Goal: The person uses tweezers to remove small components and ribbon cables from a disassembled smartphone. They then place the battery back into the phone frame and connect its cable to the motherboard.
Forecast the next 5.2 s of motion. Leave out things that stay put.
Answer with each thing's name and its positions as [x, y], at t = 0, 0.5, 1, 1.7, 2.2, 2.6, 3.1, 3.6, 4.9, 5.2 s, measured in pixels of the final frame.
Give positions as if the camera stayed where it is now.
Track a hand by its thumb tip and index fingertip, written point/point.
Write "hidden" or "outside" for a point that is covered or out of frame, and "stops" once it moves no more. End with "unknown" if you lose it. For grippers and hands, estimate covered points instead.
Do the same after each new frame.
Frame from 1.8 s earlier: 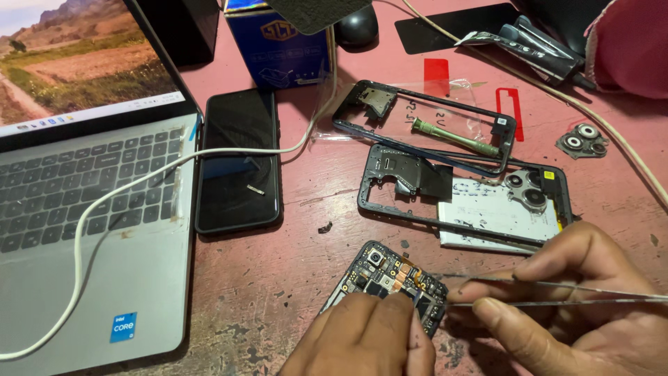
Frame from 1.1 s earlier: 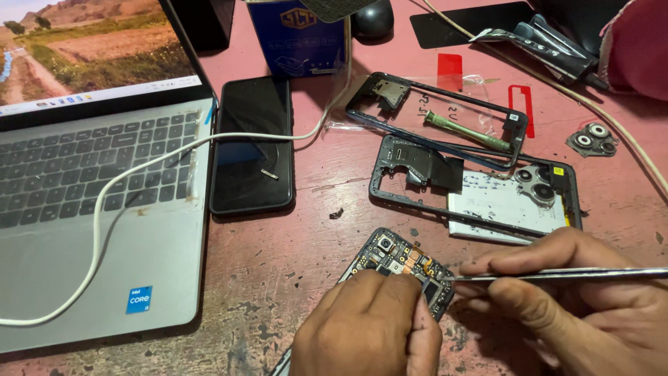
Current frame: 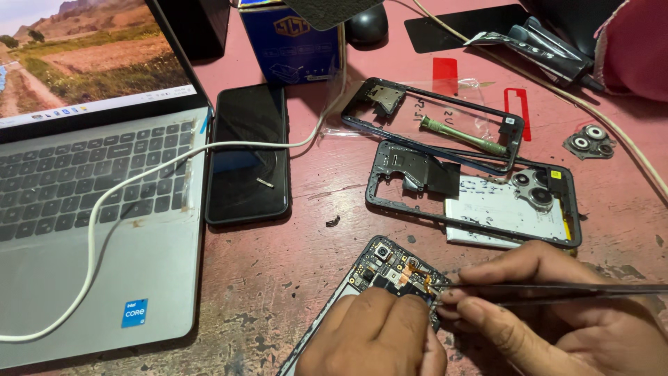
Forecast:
black metal tweezers: [558, 291] [556, 278] [567, 285] [608, 246] [502, 249] [489, 244] [493, 242] [529, 270] [517, 255] [488, 271]
opened smartphone with exposed motherboard: [360, 292] [358, 294] [359, 300] [362, 296] [355, 313] [355, 313] [355, 313] [355, 313] [355, 313] [370, 281]
small orange ribbon cable with blue button: [428, 280] [428, 280] [427, 279] [434, 288] [451, 310] [443, 304] [444, 306] [446, 311] [452, 330] [458, 340]
left hand: [423, 338]/[419, 307] [426, 333]/[417, 309] [430, 332]/[420, 306] [419, 314]/[414, 301] [448, 338]/[429, 341] [441, 334]/[429, 344] [445, 332]/[428, 344] [417, 309]/[420, 318] [426, 330]/[426, 336] [445, 324]/[432, 282]
right hand: [476, 306]/[480, 285] [473, 303]/[475, 281] [463, 310]/[461, 287] [512, 264]/[506, 245] [469, 320]/[470, 302] [472, 300]/[451, 298] [475, 296]/[459, 303] [470, 330]/[469, 299] [495, 294]/[485, 282] [469, 302]/[466, 292]

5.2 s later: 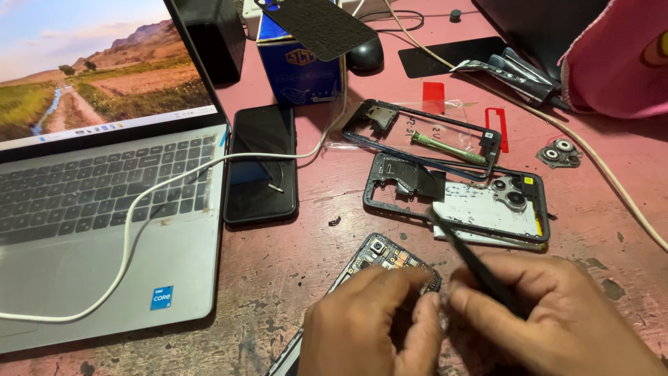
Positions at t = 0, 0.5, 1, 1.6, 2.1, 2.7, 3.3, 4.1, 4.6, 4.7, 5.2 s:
black metal tweezers: [475, 266] [468, 273] [460, 278] [451, 284] [563, 231] [516, 247] [518, 241] [521, 238] [519, 243] [518, 242] [528, 245]
opened smartphone with exposed motherboard: [365, 269] [366, 271] [312, 252] [306, 258] stops
small orange ribbon cable with blue button: [441, 319] [437, 318] [433, 317] [445, 316] [455, 315] [443, 324] [442, 345] [443, 346] [439, 343] stops
black phone frame with yellow sticker: [456, 200] [456, 200] [479, 213] [471, 212] [469, 204] stops
left hand: [432, 307]/[421, 271] [398, 300]/[365, 230] [379, 296]/[391, 249] [415, 318]/[402, 286] [422, 326]/[419, 304] [425, 320]/[433, 305] [418, 323]/[439, 303] [415, 317]/[429, 303] [422, 308]/[446, 292] [423, 307]/[447, 297] [429, 325]/[446, 296]
right hand: [457, 295]/[456, 287] [466, 297]/[478, 293] [451, 339]/[453, 306] [454, 306]/[464, 295] [553, 226]/[513, 250] [468, 285]/[469, 276] [473, 285]/[474, 272] [482, 283]/[492, 254] [480, 287]/[490, 263] [480, 285]/[493, 261] [486, 286]/[499, 259]

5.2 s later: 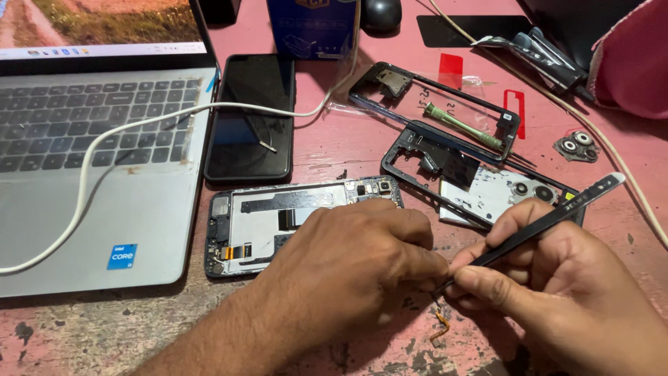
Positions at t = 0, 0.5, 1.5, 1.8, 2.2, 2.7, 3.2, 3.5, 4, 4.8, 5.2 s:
black metal tweezers: [529, 232] [536, 233] [541, 236] [541, 232] [541, 232] [533, 228] [536, 229] [535, 228] [542, 239] [446, 298] [450, 302]
small orange ribbon cable with blue button: [441, 319] [441, 317] [441, 318] [443, 316] [443, 316] [441, 314] [432, 314] [436, 315] [436, 284] stops
left hand: [428, 303]/[450, 273] [438, 295]/[453, 273] [433, 298]/[448, 275] [429, 277]/[437, 225] [420, 278]/[412, 265] [416, 279]/[405, 268] [416, 282]/[408, 269] [420, 272]/[416, 253] [425, 312]/[417, 285] [425, 311]/[414, 295] [430, 302]/[416, 287]
right hand: [482, 270]/[497, 245] [478, 271]/[503, 249] [476, 271]/[504, 249] [476, 267]/[500, 246] [475, 267]/[499, 248] [471, 266]/[489, 246] [477, 263]/[498, 247] [483, 264]/[497, 250] [555, 246]/[522, 240] [483, 347]/[455, 307] [499, 358]/[473, 307]

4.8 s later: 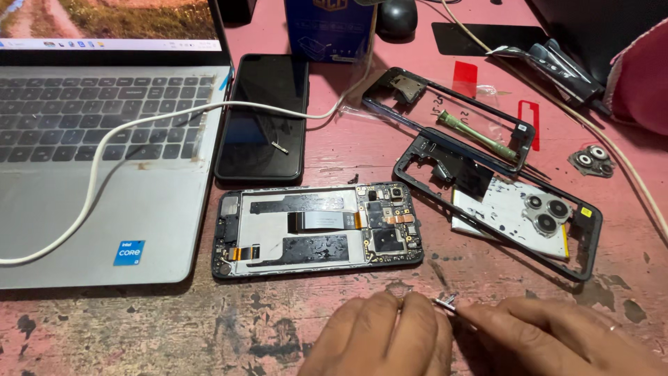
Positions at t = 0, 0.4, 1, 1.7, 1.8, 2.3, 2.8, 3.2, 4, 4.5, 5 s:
black metal tweezers: [454, 310] [456, 313] [463, 303] [453, 303] [454, 301] [453, 301] [450, 300] [446, 305] [446, 307] [464, 289] [458, 292]
left hand: [436, 324]/[425, 306] [441, 315]/[427, 299] [437, 314]/[425, 300] [434, 330]/[433, 318] [443, 317]/[434, 304] [429, 334]/[430, 318] [434, 326]/[427, 324] [432, 325]/[429, 317] [436, 319]/[426, 310] [435, 323]/[430, 315] [436, 325]/[431, 314]
right hand: [491, 362]/[463, 320] [504, 373]/[480, 320] [497, 362]/[490, 310] [484, 360]/[469, 314] [487, 340]/[474, 298] [481, 341]/[483, 307] [481, 340]/[482, 308] [494, 364]/[471, 312] [490, 349]/[472, 308] [497, 331]/[488, 288] [480, 318]/[473, 286]

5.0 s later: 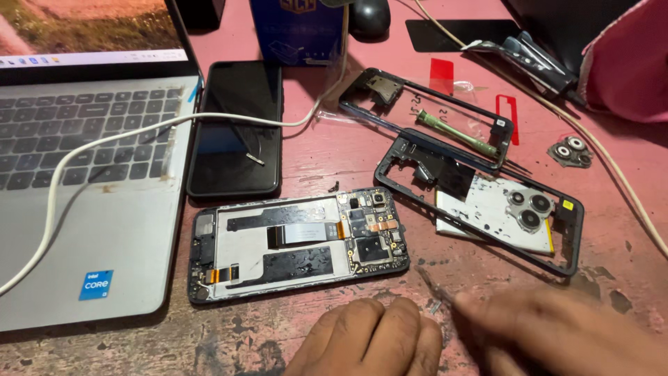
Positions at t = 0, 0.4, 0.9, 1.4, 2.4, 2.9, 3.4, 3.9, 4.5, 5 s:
black metal tweezers: [448, 299] [448, 298] [473, 292] [462, 309] [455, 300] [459, 323] [480, 298] [440, 307] [449, 321] [449, 321]
left hand: [426, 338]/[420, 328] [428, 334]/[420, 333] [425, 359]/[426, 329] [409, 344]/[409, 306] [413, 325]/[412, 297] [421, 354]/[425, 326] [416, 358]/[422, 340] [425, 336]/[413, 334] [429, 332]/[415, 329] [430, 331]/[412, 330]
right hand: [471, 325]/[462, 292] [487, 334]/[472, 299] [450, 316]/[416, 273] [453, 323]/[451, 294] [441, 311]/[440, 281] [455, 333]/[442, 295] [500, 315]/[506, 293] [474, 337]/[473, 305] [469, 345]/[465, 309] [470, 350]/[467, 321]

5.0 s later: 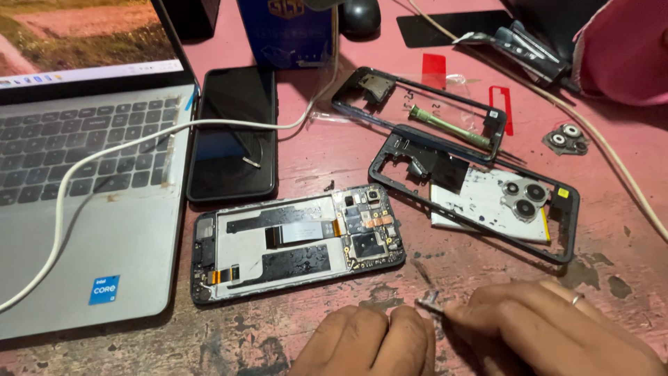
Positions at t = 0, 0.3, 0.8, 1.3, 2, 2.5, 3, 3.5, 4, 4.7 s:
black metal tweezers: [433, 309] [436, 301] [440, 308] [444, 293] [483, 270] [451, 249] [499, 254] stops
small orange ribbon cable with blue button: [429, 298] [426, 309] [432, 297] [430, 304] [429, 306] [426, 319] [434, 340] [433, 324] [432, 339] [432, 314]
left hand: [422, 321]/[404, 320] [422, 320]/[401, 318] [418, 322]/[401, 321] [419, 323]/[402, 320] [423, 319]/[403, 321] [398, 335]/[401, 296] [417, 343]/[424, 320] [423, 328]/[425, 317] [420, 339]/[423, 324] [422, 310]/[424, 308]
right hand: [462, 339]/[457, 309] [467, 327]/[471, 305] [461, 323]/[468, 308] [469, 324]/[473, 304] [472, 285]/[477, 262] [448, 319]/[448, 291] [486, 345]/[499, 292] [461, 317]/[495, 285] [461, 321]/[492, 280] [454, 306]/[483, 267]

